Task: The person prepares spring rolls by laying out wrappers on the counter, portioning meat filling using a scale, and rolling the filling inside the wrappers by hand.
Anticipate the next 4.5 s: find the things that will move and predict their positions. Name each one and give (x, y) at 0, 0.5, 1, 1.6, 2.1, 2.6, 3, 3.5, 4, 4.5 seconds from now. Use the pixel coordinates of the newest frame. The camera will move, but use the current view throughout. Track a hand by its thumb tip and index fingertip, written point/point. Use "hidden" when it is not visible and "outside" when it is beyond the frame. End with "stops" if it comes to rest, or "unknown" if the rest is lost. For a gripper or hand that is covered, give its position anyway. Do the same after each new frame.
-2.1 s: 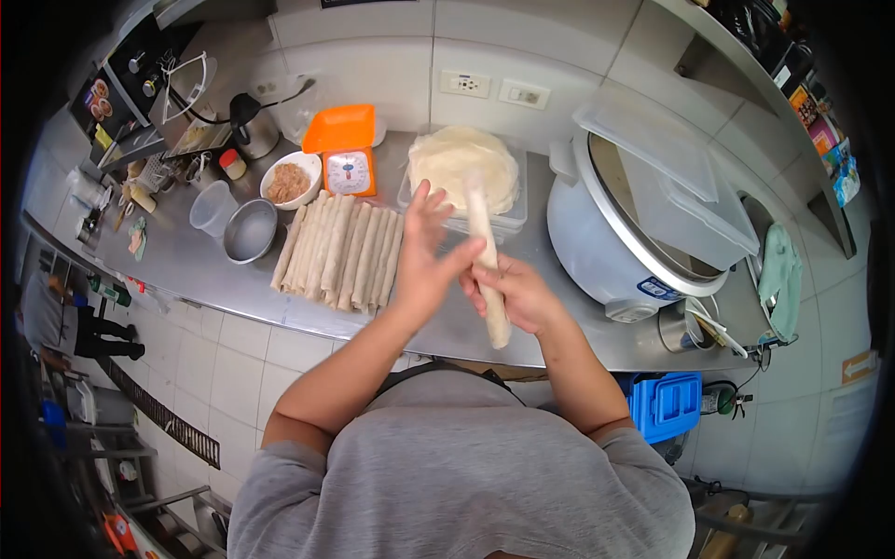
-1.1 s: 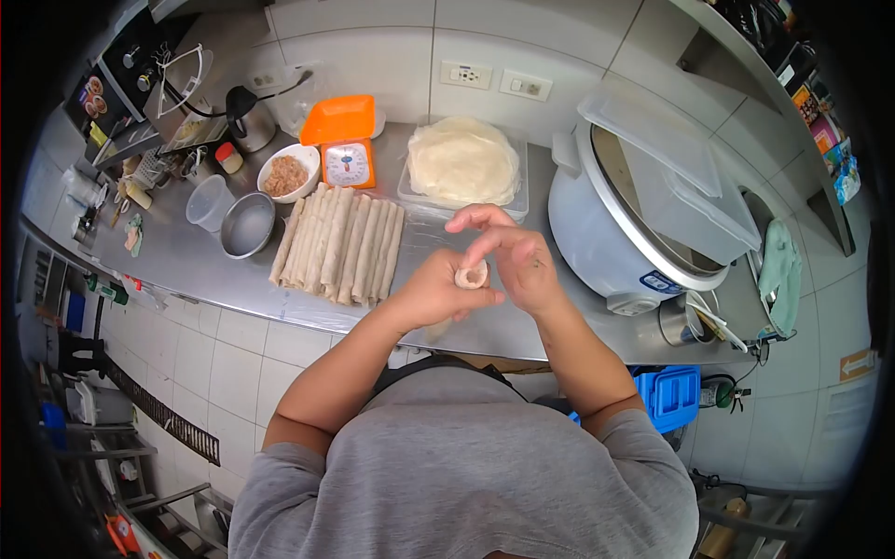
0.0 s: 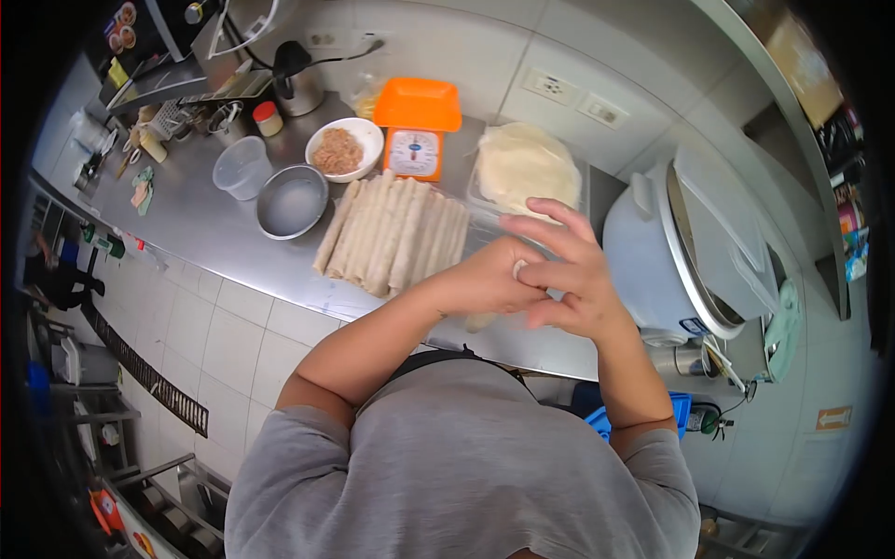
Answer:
rolled spring roll: (506, 284) (338, 232) (343, 212) (339, 222) stops
thin round spring roll wrapper: hidden hidden (519, 167) (546, 247) (528, 295) (553, 291) (553, 291) (542, 324) (619, 351) (627, 354)
torn, creased spring roll wrapper: hidden hidden hidden hidden (553, 175) (538, 172) (574, 208) (546, 288) (612, 330) (614, 334)
left hand: (544, 297)/(534, 299) (353, 209)/(348, 201) (345, 225)/(343, 200) (495, 259)/(481, 196) (502, 337)/(505, 310) (505, 290)/(506, 264) (536, 186)/(496, 151) (512, 227)/(516, 211) (528, 203)/(535, 184) (532, 207)/(535, 194)
right hand: (523, 333)/(514, 271) (503, 205)/(505, 195) (519, 183)/(520, 174) (557, 205)/(556, 198) (549, 211)/(553, 195) (543, 174)/(543, 170) (596, 160)/(591, 166) (578, 321)/(584, 311) (578, 343)/(598, 320) (587, 326)/(601, 311)

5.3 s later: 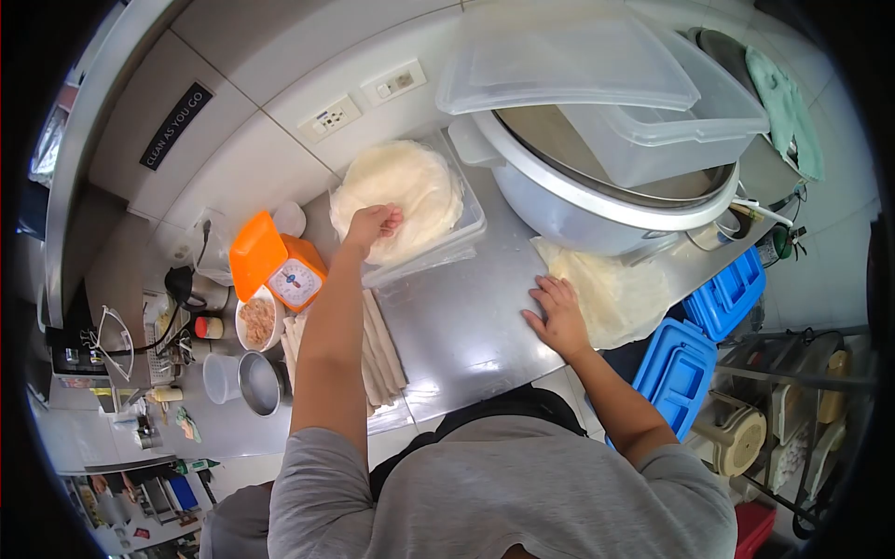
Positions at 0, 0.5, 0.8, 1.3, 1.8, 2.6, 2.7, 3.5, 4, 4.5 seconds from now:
thin round spring roll wrapper: hidden hidden hidden hidden (401, 186) (403, 190) (404, 188) (598, 297) (615, 306) (615, 306)
thin pale spring roll wrapper: (396, 200) (397, 198) (393, 199) (386, 197) (382, 194) (289, 222) (264, 225) (356, 533) (455, 553) (430, 328)
left hand: (398, 209)/(395, 213) (400, 211)/(399, 209) (423, 213)/(414, 212) (407, 202)/(400, 198) (381, 187)/(391, 188) (225, 193)/(239, 184) (197, 212)/(206, 203) outside (301, 548)/(292, 530) (394, 309)/(408, 307)
right hand: (528, 314)/(535, 293) (539, 289)/(544, 271) (460, 214)/(460, 201) (414, 180)/(414, 171) (393, 187)/(401, 181) (427, 166)/(427, 158) (441, 169)/(441, 160) (573, 299)/(605, 262) (628, 408)/(605, 392) (467, 318)/(454, 312)

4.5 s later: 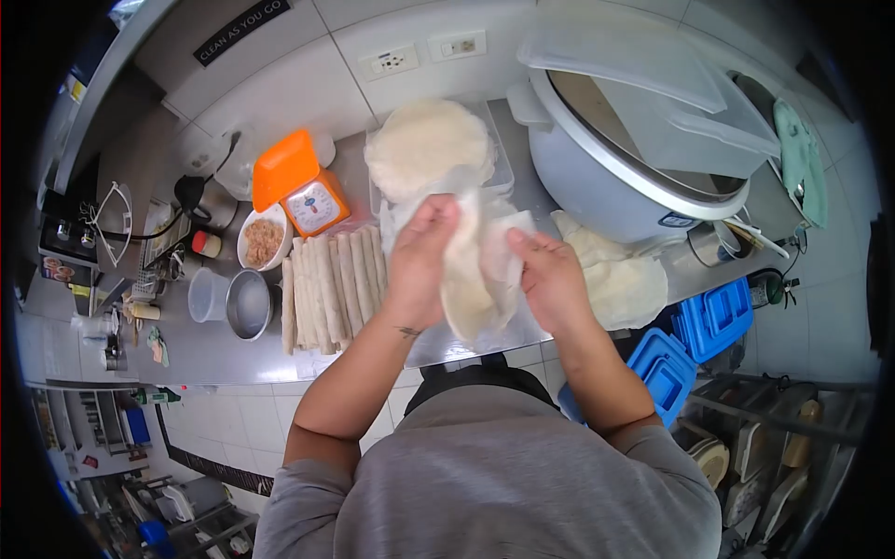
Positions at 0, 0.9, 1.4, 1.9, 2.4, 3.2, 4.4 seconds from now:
thin round spring roll wrapper: (626, 289) (626, 289) (626, 289) (626, 289) (609, 289) (463, 284) hidden
thin pale spring roll wrapper: (454, 259) (399, 147) (427, 150) stops
translucent round spring roll wrapper: (492, 257) (565, 281) (440, 287) (447, 270) (450, 271) hidden hidden
left hand: (450, 205)/(461, 209) (359, 65)/(347, 66) (419, 303)/(425, 291) (470, 302)/(467, 270) (481, 323)/(469, 277) (423, 250)/(417, 233) (240, 382)/(235, 372)
right hand: (510, 235)/(492, 235) (614, 253)/(587, 237) (485, 291)/(477, 271) (484, 314)/(488, 304) (600, 271)/(605, 258) (509, 244)/(505, 224) (267, 259)/(262, 232)

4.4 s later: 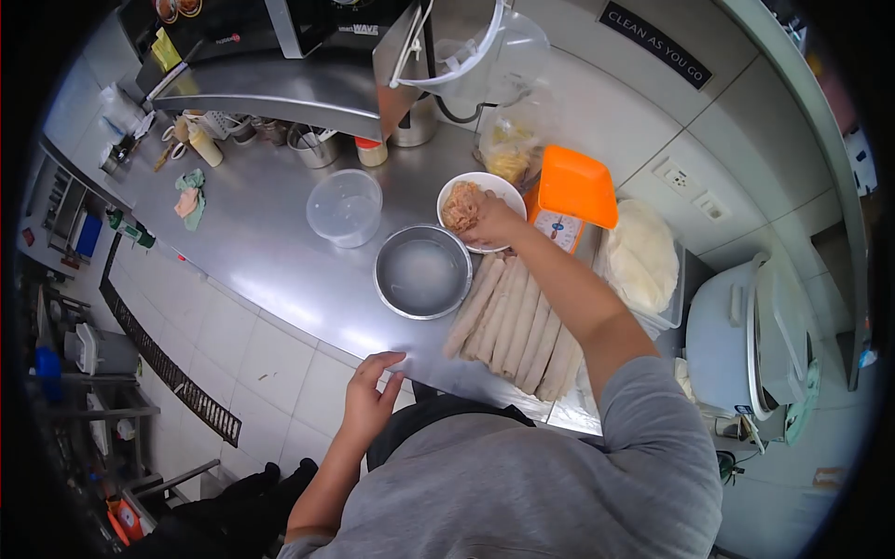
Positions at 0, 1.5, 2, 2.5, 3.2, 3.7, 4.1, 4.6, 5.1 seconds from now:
portion of pink meat filling: (473, 214) (553, 162) (575, 184) (577, 185) (568, 180) (563, 177) (659, 280) (620, 385) (609, 382)
left hand: (400, 374)/(400, 358) (394, 354)/(395, 337) (408, 365)/(411, 349) (414, 366)/(417, 351) (398, 361)/(399, 346) (407, 364)/(410, 348) (510, 380)/(515, 362) (624, 393)/(631, 380) (609, 390)/(620, 376)
right hand: (469, 235)/(475, 200) (547, 166)/(552, 160) (581, 178)/(581, 182) (488, 215)/(488, 207) (568, 160)/(566, 162) (556, 178)/(555, 179) (660, 292)/(664, 270) (630, 391)/(631, 384) (623, 399)/(626, 383)

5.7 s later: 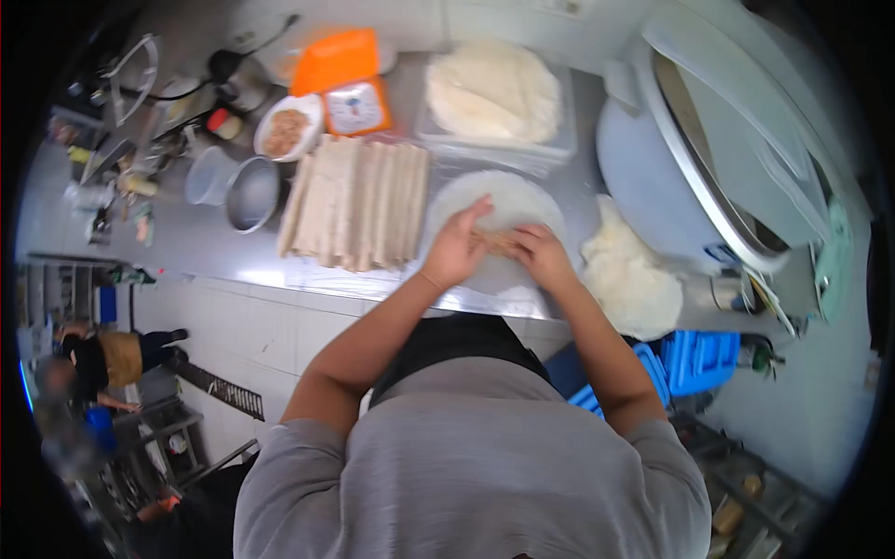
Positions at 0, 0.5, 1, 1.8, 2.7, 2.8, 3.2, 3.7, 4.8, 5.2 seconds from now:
portion of pink meat filling: (495, 242) (491, 243) (491, 243) (506, 238) (517, 244) (526, 242) (485, 243) (473, 241) hidden hidden
left hand: (484, 235)/(491, 204) (281, 123)/(285, 116) (316, 127)/(320, 128) (505, 244)/(506, 228) (527, 257)/(532, 240) (526, 254)/(531, 239) (486, 254)/(487, 231) (450, 250)/(455, 230) (205, 250)/(208, 244) (203, 221)/(206, 214)
right hand: (514, 248)/(510, 236) (495, 200)/(490, 192) (472, 206)/(472, 198) (521, 249)/(522, 220) (532, 258)/(532, 224) (541, 258)/(542, 226) (494, 236)/(490, 223) (476, 249)/(465, 220) (309, 138)/(308, 135) (301, 146)/(299, 145)

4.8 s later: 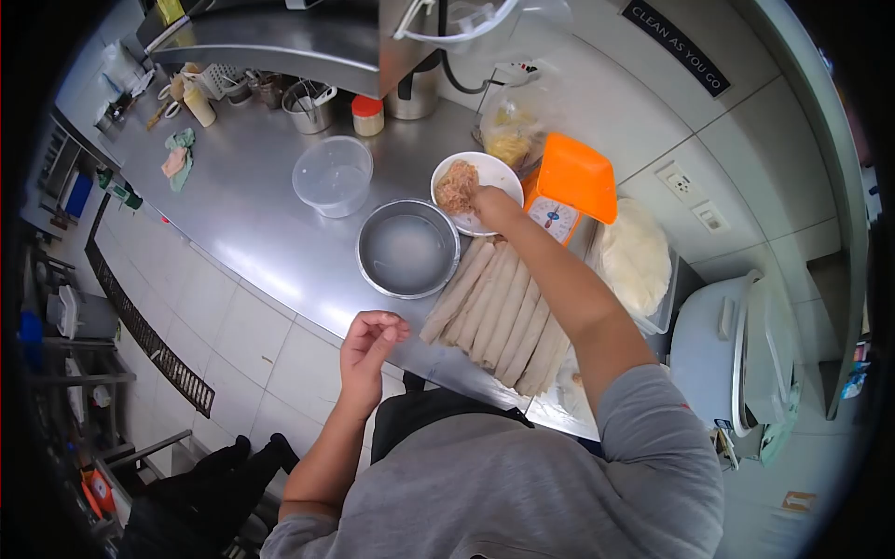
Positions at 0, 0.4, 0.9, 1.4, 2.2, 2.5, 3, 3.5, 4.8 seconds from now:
left hand: (391, 329)/(393, 319) (423, 299)/(426, 289) (501, 334)/(502, 338) (593, 392)/(600, 381) (580, 388)/(588, 377) (584, 386)/(594, 374) (598, 391)/(604, 382) (611, 396)/(617, 388) (568, 385)/(577, 369)
right hand: (477, 210)/(472, 204) (466, 214)/(462, 209) (620, 342)/(614, 335) (596, 394)/(600, 390) (590, 392)/(601, 361) (601, 391)/(609, 372) (611, 396)/(621, 374) (622, 400)/(633, 380) (611, 398)/(613, 386)

